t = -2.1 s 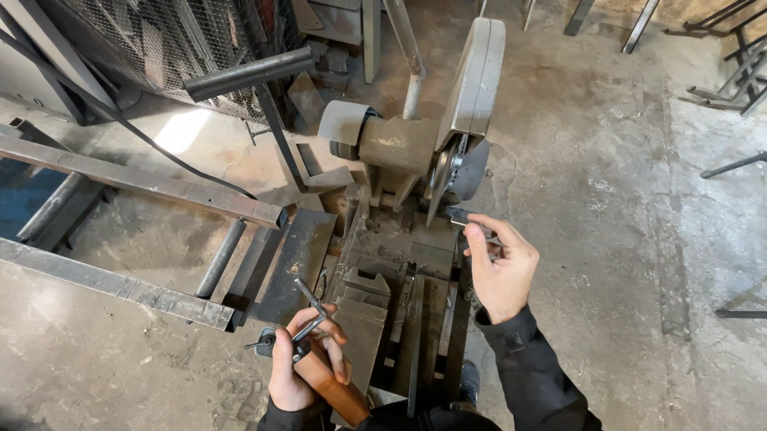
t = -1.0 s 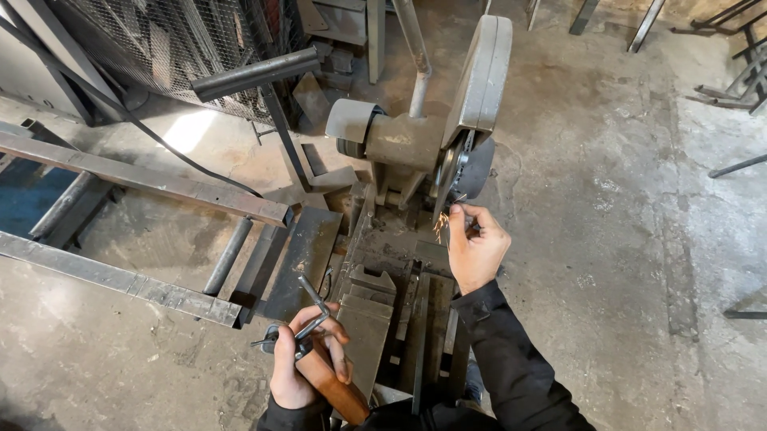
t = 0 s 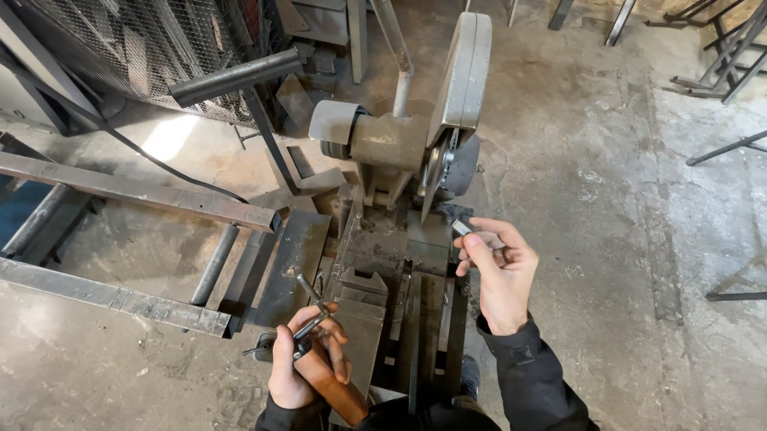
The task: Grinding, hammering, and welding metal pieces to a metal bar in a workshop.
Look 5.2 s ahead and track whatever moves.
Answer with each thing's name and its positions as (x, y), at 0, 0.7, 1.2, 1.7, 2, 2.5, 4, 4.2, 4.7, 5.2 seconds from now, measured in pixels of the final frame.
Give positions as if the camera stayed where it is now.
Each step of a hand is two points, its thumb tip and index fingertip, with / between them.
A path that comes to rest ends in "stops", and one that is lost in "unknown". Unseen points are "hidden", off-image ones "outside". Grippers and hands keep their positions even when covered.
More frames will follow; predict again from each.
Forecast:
wooden-handled tool with bent metal rod: (316, 359) (311, 359) (309, 357) (310, 356) (321, 350) (321, 357) (303, 380) (276, 381) (291, 424) (284, 386)
small square metal tube piece: (464, 230) (445, 211) (446, 208) (449, 219) (466, 238) (460, 225) (455, 246) (456, 292) (458, 342) (529, 341)
left hand: (278, 324)/(332, 304) (273, 325)/(325, 302) (271, 325)/(323, 302) (273, 322)/(327, 300) (289, 313)/(342, 296) (287, 319)/(341, 302) (261, 337)/(317, 314) (246, 345)/(282, 323) (259, 394)/(275, 398) (273, 357)/(275, 356)
right hand: (470, 239)/(472, 223) (452, 213)/(454, 207) (445, 208)/(448, 212) (461, 221)/(459, 212) (483, 235)/(472, 230) (477, 219)/(468, 232) (483, 241)/(462, 239) (471, 299)/(475, 267) (463, 354)/(467, 324) (534, 358)/(548, 324)

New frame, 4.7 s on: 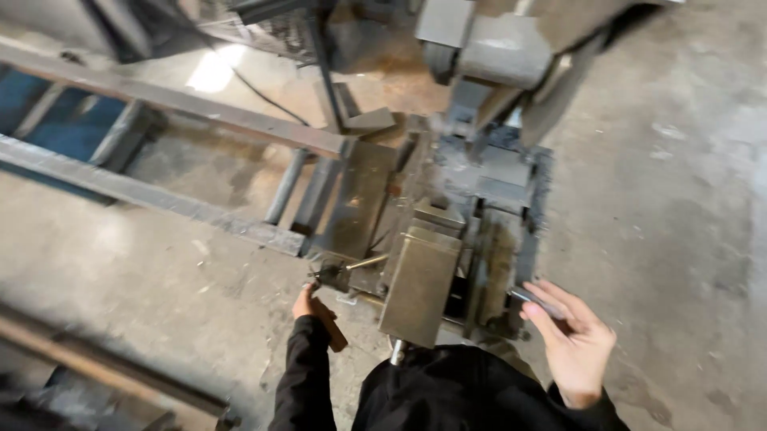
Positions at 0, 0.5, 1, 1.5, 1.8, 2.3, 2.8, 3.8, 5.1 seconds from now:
wooden-handled tool with bent metal rod: (326, 316) (326, 284) (468, 324) (535, 423) outside outside outside hidden hidden
small square metal tube piece: (527, 298) (613, 321) (704, 424) outside outside outside outside hidden hidden
left hand: (307, 282)/(318, 291) (324, 257)/(325, 257) (451, 339)/(484, 325) outside outside outside outside unknown
right hand: (529, 310)/(543, 284) (613, 338)/(643, 312) outside outside outside outside unknown

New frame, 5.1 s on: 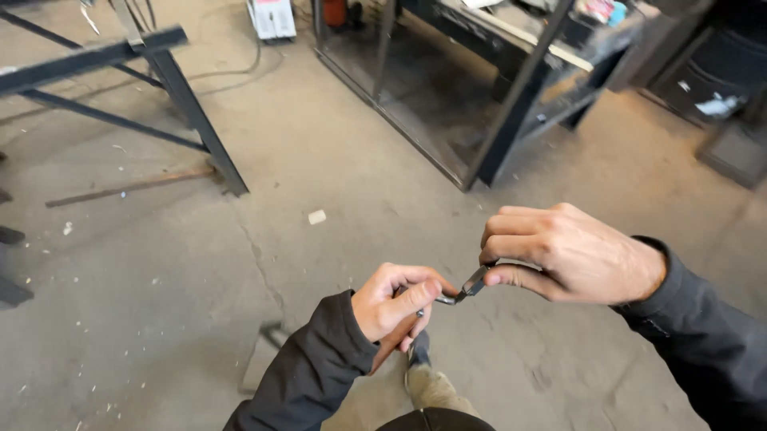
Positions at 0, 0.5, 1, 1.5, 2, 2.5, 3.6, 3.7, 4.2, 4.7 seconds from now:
wooden-handled tool with bent metal rod: (405, 321) (375, 162) (310, 74) (243, 42) (154, 22) outside (161, 64) (163, 74) (181, 84) (167, 124)
small square metal tube piece: (476, 281) (413, 119) (323, 29) (226, 4) (116, 2) outside (150, 58) (154, 68) (167, 80) (149, 125)
left hand: (434, 288)/(453, 301) (385, 130)/(403, 141) (303, 43)/(324, 48) (225, 22)/(235, 17) (127, 12)/(133, 7) outside (160, 62)/(157, 64) (163, 70)/(160, 76) (182, 82)/(180, 85) (164, 123)/(163, 130)
right hand: (487, 282)/(497, 267) (436, 99)/(417, 74) (351, 27)/(340, 13) (299, 6)/(291, 3) outside (217, 8)/(217, 9) outside outside/(172, 3) (178, 3)/(171, 9) (195, 15)/(190, 23)

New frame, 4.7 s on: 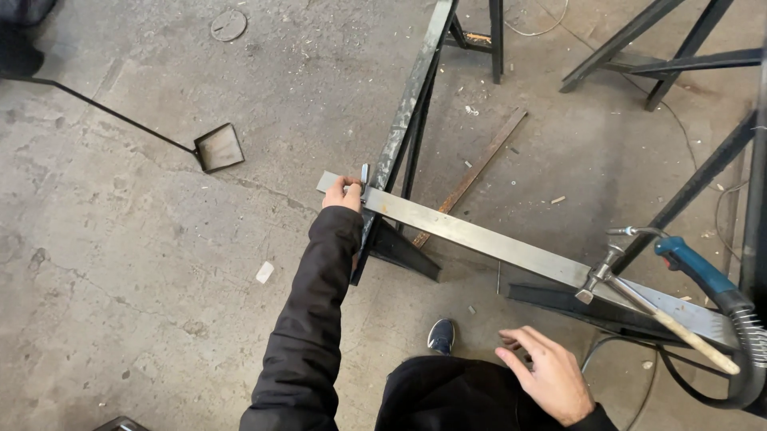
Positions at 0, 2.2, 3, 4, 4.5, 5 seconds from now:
metal hammer with pale handle: (654, 314) (654, 314) (654, 314) outside hidden hidden
small rusty square metal plate: (626, 281) (626, 281) (626, 281) (676, 322) outside outside
left hand: (355, 188)/(357, 186) outside (494, 401)/(491, 402) (683, 323)/(689, 311) outside outside
right hand: (500, 353)/(502, 337) outside (543, 320)/(572, 288) outside outside outside

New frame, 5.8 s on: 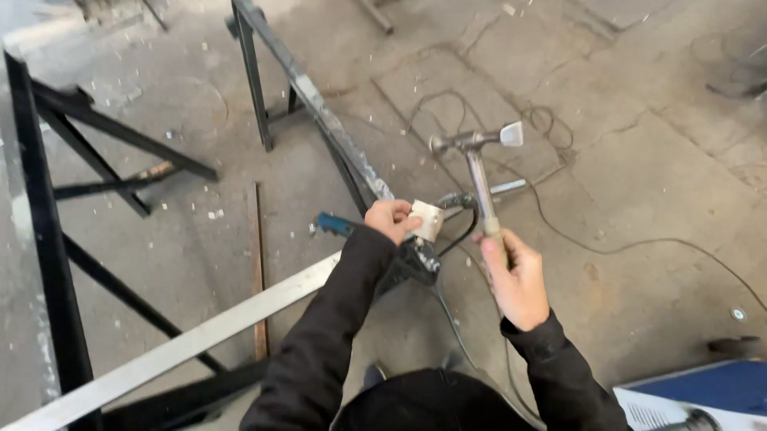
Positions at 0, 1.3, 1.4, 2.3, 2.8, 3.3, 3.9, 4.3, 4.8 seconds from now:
metal hammer with pale handle: (483, 194) (470, 218) (454, 229) (455, 225) (445, 218) (440, 208) (487, 198) (480, 207) (475, 216)
small rusty square metal plate: (425, 220) (411, 214) (410, 211) (406, 208) (400, 209) (397, 211) (396, 208) (387, 207) (394, 207)
left hand: (420, 223)/(411, 216) (411, 223)/(396, 209) (412, 222)/(396, 208) (412, 228)/(395, 207) (399, 227)/(393, 211) (393, 224)/(389, 212) (395, 220)/(388, 213) (387, 216)/(385, 212) (387, 218)/(385, 213)
right hand: (487, 239)/(474, 246) (473, 249)/(478, 248) (463, 255)/(475, 261) (463, 248)/(479, 255) (457, 240)/(472, 248) (454, 234)/(468, 239) (485, 237)/(497, 230) (486, 240)/(493, 235) (487, 249)/(493, 241)

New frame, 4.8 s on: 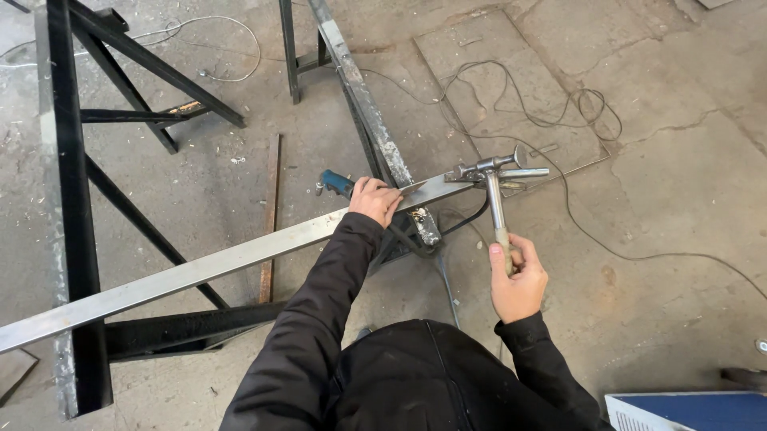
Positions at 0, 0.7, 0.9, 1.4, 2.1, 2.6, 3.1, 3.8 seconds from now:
metal hammer with pale handle: (496, 212) (504, 215) (504, 214) (504, 215) (442, 180) (435, 178) (432, 180) (426, 181)
small rusty square metal plate: (411, 188) (398, 116) (390, 91) (382, 76) (344, 100) (322, 137) (319, 157) (293, 196)
left hand: (401, 198)/(401, 193) (358, 126)/(367, 108) (343, 107)/(356, 81) (337, 93)/(345, 67) (330, 127)/(335, 125) (310, 162)/(311, 155) (308, 182)/(309, 176) (281, 216)/(285, 213)
right hand: (496, 249)/(505, 241) (499, 249)/(510, 241) (500, 249)/(510, 240) (499, 247)/(511, 241) (454, 206)/(457, 191) (451, 221)/(450, 184) (449, 214)/(443, 188) (441, 217)/(434, 192)

